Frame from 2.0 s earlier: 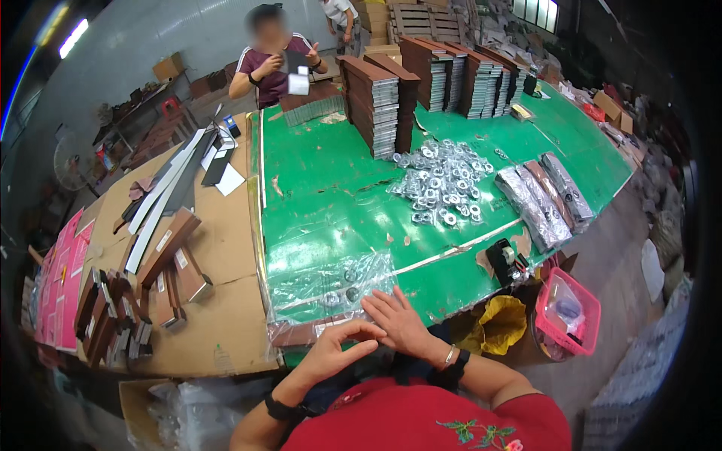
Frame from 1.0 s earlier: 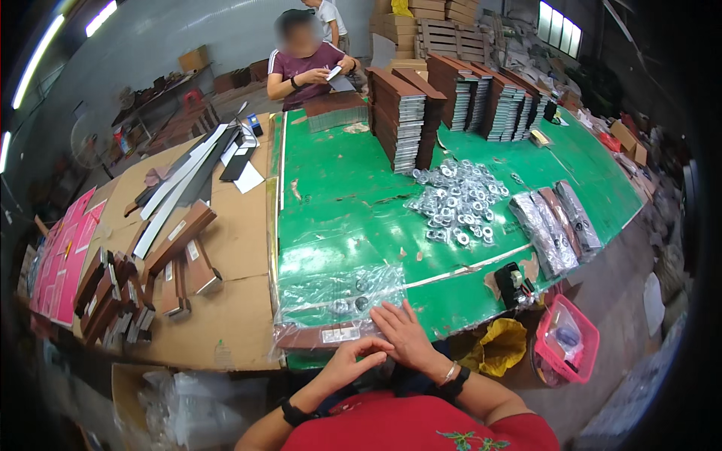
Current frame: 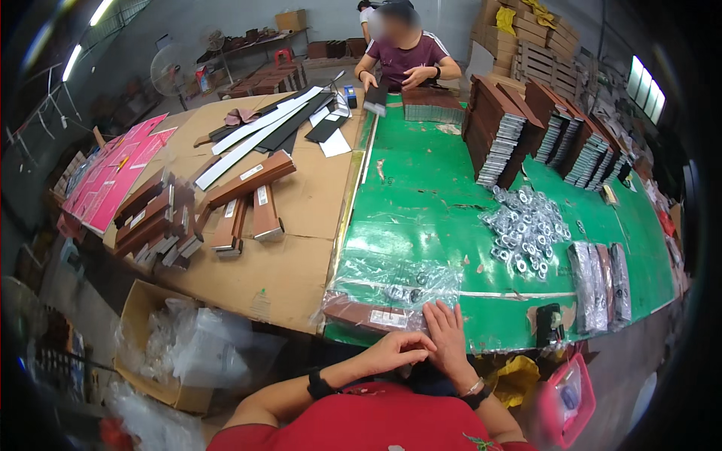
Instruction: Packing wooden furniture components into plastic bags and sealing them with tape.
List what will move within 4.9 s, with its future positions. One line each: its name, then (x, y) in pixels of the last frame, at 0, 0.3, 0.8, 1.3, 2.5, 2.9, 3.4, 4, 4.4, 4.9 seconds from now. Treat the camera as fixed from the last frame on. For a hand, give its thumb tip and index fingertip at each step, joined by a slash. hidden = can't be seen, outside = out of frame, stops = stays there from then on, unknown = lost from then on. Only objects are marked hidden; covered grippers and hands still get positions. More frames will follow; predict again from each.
left hand: (424, 355)/(432, 351) (425, 356)/(433, 351) (426, 379)/(436, 375) (421, 377)/(436, 368) (421, 366)/(437, 354) (420, 364)/(437, 352) (419, 337)/(427, 323) (411, 339)/(414, 329) (411, 332)/(413, 323) (404, 323)/(404, 314)

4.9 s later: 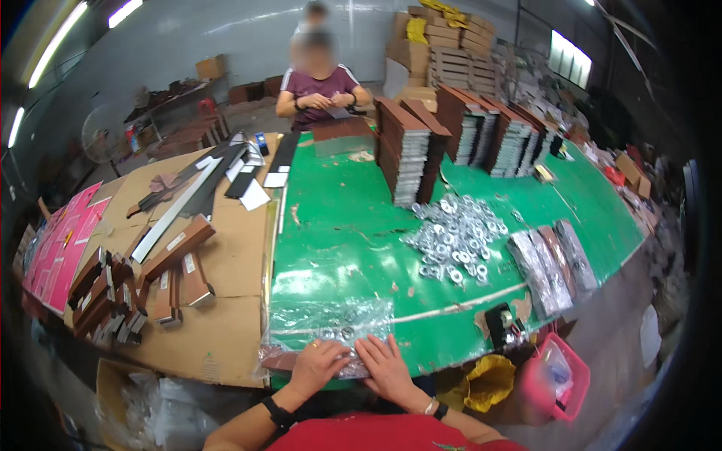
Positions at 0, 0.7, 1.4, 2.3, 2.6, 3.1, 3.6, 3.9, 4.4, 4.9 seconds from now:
left hand: (348, 361)/(346, 352) (345, 348)/(347, 342) (345, 355)/(368, 340) (339, 355)/(343, 343) (335, 355)/(337, 343) (353, 361)/(366, 342) (344, 353)/(349, 352) (348, 365)/(360, 353) (355, 373)/(358, 364) (357, 373)/(370, 347)
right hand: (365, 381)/(359, 344) (377, 300)/(390, 307) (381, 298)/(390, 301) (392, 352)/(389, 347) (383, 375)/(380, 361) (384, 367)/(379, 358) (382, 366)/(379, 362) (382, 366)/(382, 364) (382, 365)/(381, 358) (380, 369)/(378, 365)

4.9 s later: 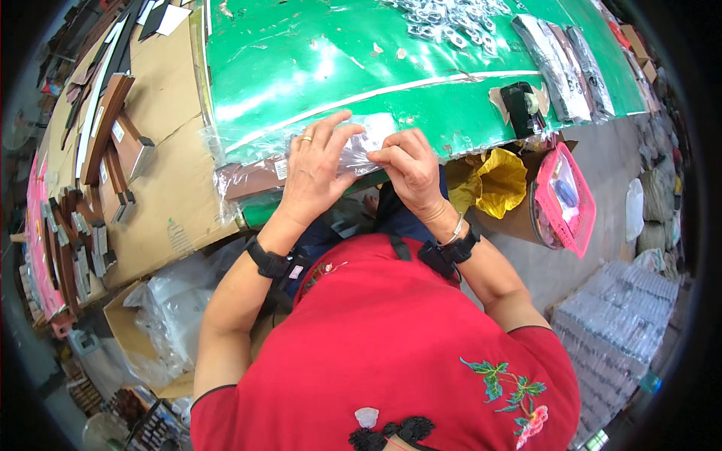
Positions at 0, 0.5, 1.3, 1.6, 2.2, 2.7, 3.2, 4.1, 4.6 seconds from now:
brown wooden component in clear plastic bag: (307, 161) (312, 163) (317, 154) (321, 155) (318, 157) (320, 158) (317, 164) (367, 138) (414, 124)
left hand: (352, 174)/(361, 132) (346, 173)/(371, 127) (369, 137)/(370, 121) (369, 136)/(364, 115) (363, 124)/(359, 126) (360, 128)/(361, 121) (375, 168)/(370, 130) (380, 146)/(400, 108) (426, 134)/(450, 101)
right hand: (381, 163)/(378, 157) (387, 179)/(382, 174) (389, 117)/(388, 115) (390, 120)/(389, 119) (391, 125)/(389, 119) (382, 124)/(385, 115) (388, 131)/(394, 126) (522, 130)/(544, 123) (507, 115)/(522, 108)

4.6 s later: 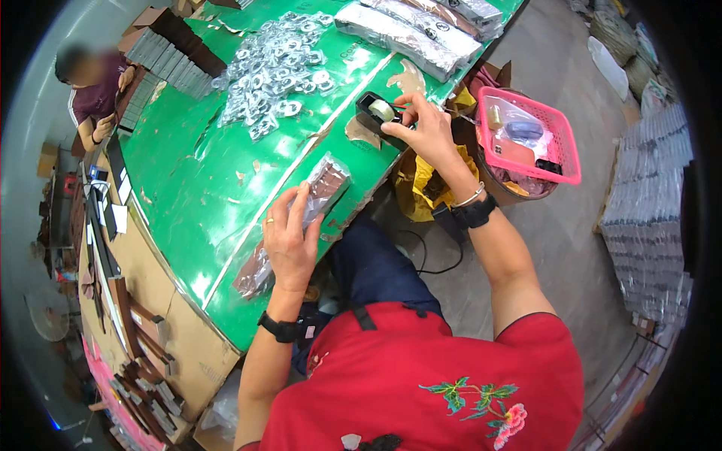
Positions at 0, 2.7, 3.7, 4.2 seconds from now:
brown wooden component in clear plastic bag: (293, 225) (303, 241) (293, 217) (292, 219)
left hand: (315, 219)/(305, 184) (343, 214)/(348, 201) (338, 216)/(320, 167) (345, 185)/(318, 171)
right hand: (386, 132)/(398, 110) (356, 179)/(371, 179) (338, 189)/(354, 178) (352, 187)/(362, 172)

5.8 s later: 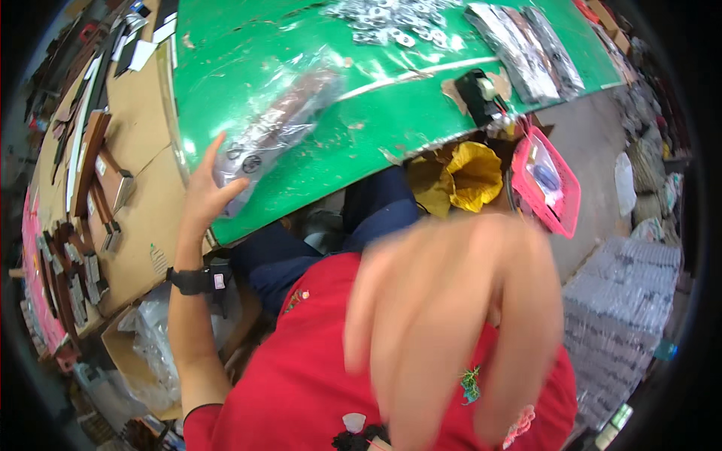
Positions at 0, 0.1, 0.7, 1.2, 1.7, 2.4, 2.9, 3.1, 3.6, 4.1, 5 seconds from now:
brown wooden component in clear plastic bag: (276, 126) (286, 137) (296, 125) (308, 118) (323, 137) (305, 149) (307, 148) (305, 146) (307, 145) stops
left hand: (243, 183)/(221, 132) (243, 186)/(229, 140) (231, 189)/(242, 136) (241, 210)/(213, 129) (264, 203)/(248, 137) (251, 196)/(245, 129) (311, 129)/(300, 119) (307, 118)/(298, 116) (303, 115)/(298, 119) (310, 107)/(306, 116) (274, 124)/(273, 124)
right hand: (511, 379)/(482, 393) (365, 153)/(370, 73) (350, 127)/(331, 105) (343, 146)/(331, 102) (330, 160)/(325, 139) (325, 171)/(317, 167) (333, 178)/(325, 165) (353, 179)/(350, 166) (360, 98)/(355, 102) (361, 91)/(356, 102) (372, 83)/(363, 94)

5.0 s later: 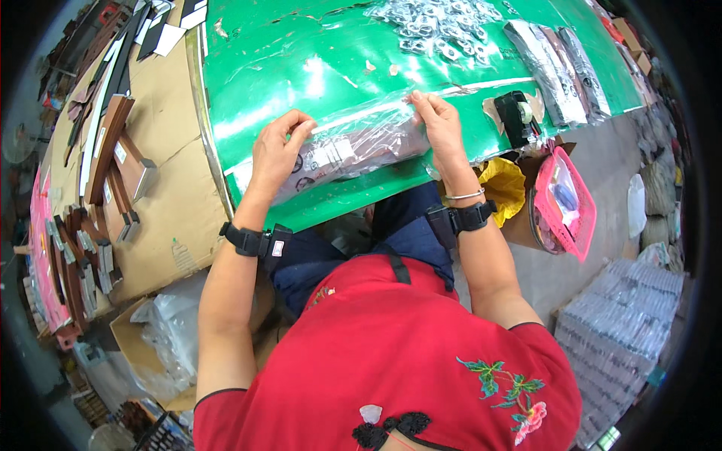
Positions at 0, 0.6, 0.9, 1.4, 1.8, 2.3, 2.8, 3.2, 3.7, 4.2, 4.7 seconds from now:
left hand: (314, 125)/(311, 125) (325, 119)/(334, 116) (325, 122)/(335, 122) (349, 155)/(354, 116) (341, 152)/(353, 135) (352, 139)/(345, 153) (353, 135)/(351, 137) (319, 159)/(314, 135) (324, 141)/(324, 147) (321, 139)/(325, 137) (319, 130)/(327, 122)
right hand: (415, 94)/(405, 103) (432, 114)/(439, 96) (433, 126)/(438, 101) (432, 137)/(426, 118) (424, 159)/(428, 146) (414, 154)/(422, 143) (415, 143)/(418, 148) (420, 142)/(422, 148) (419, 136)/(423, 144) (413, 141)/(422, 141) (415, 121)/(423, 121)

